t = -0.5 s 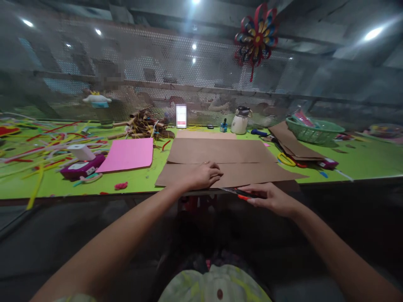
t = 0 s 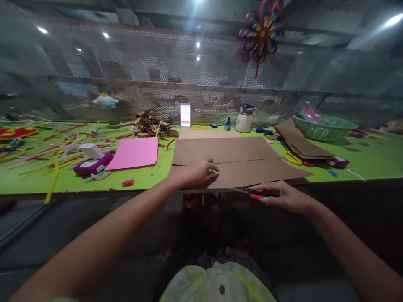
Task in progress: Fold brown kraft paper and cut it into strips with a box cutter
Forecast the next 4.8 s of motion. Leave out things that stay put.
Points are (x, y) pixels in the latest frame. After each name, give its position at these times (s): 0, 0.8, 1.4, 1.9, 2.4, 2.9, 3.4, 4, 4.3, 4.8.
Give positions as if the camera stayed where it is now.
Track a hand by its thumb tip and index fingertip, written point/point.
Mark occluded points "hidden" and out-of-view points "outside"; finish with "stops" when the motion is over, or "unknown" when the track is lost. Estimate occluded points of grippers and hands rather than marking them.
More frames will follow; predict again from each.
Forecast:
orange and black box cutter: (256, 194) (247, 193) (234, 194) (225, 196) (224, 197) (222, 198) (212, 200) stops
left hand: (220, 176)/(216, 180) (201, 177)/(207, 175) (201, 177)/(206, 176) (201, 177)/(206, 176) (196, 176)/(198, 176) (191, 177)/(196, 177) (191, 177)/(195, 178) (186, 185)/(195, 178) (184, 186)/(194, 179) (181, 187)/(189, 179)
right hand: (262, 201)/(249, 191) (250, 200)/(240, 190) (238, 201)/(228, 191) (228, 204)/(218, 194) (227, 205)/(217, 195) (226, 205)/(216, 195) (213, 206)/(203, 196) stops

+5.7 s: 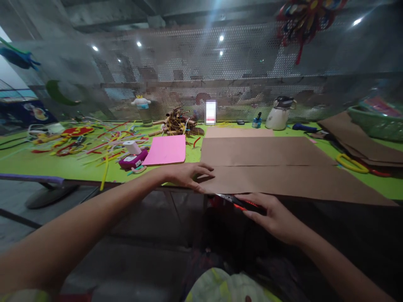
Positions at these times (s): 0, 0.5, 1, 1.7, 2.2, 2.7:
orange and black box cutter: (242, 204) (243, 206) (241, 207) (233, 205) (224, 211) (311, 171)
large brown kraft paper sheet: (267, 166) (267, 166) (268, 167) (267, 167) (267, 168) (257, 162)
left hand: (203, 193)/(217, 177) (204, 194)/(217, 177) (205, 191)/(215, 177) (207, 183)/(216, 178) (206, 183)/(216, 179) (219, 193)/(221, 175)
right hand: (245, 212)/(234, 199) (249, 214)/(236, 200) (246, 214)/(233, 201) (236, 213)/(224, 200) (226, 219)/(214, 206) (319, 182)/(307, 163)

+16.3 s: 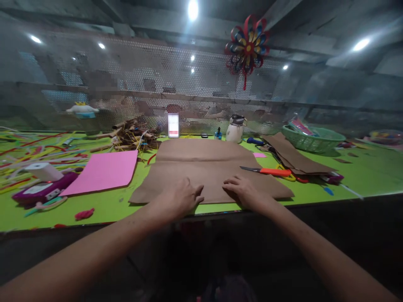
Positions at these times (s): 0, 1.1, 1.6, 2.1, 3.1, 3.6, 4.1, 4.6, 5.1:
orange and black box cutter: (267, 171) (267, 171) (267, 171) (267, 171) (267, 171) (267, 171) (267, 171) (264, 169) (291, 174)
large brown kraft paper sheet: (205, 171) (208, 173) (205, 171) (210, 175) (202, 180) (202, 173) (195, 168) (195, 167) (200, 167)
right hand: (228, 190)/(224, 192) (268, 220)/(262, 197) (293, 210)/(289, 194) (222, 223)/(218, 202) (225, 230)/(219, 205) (285, 215)/(282, 196) (273, 201)/(269, 191) (268, 170)/(267, 173) (287, 169)/(280, 173)

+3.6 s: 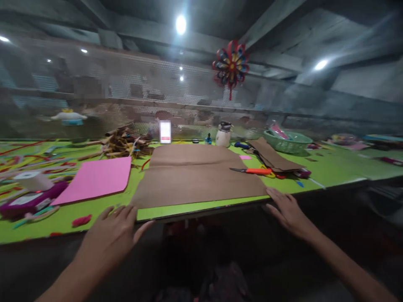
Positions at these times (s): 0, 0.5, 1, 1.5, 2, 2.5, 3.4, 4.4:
orange and black box cutter: (252, 171) (252, 171) (250, 170) (272, 172) (276, 184) (289, 197) (293, 201) (290, 204)
large brown kraft paper sheet: (196, 174) (190, 170) (190, 170) (195, 169) (198, 169) stops
right hand: (268, 206)/(266, 191) (259, 195)/(255, 187) (253, 170)/(253, 172) (268, 168)/(264, 172) (278, 185)/(269, 182) (291, 196)/(279, 194) (293, 202)/(280, 196) (287, 204)/(276, 198)

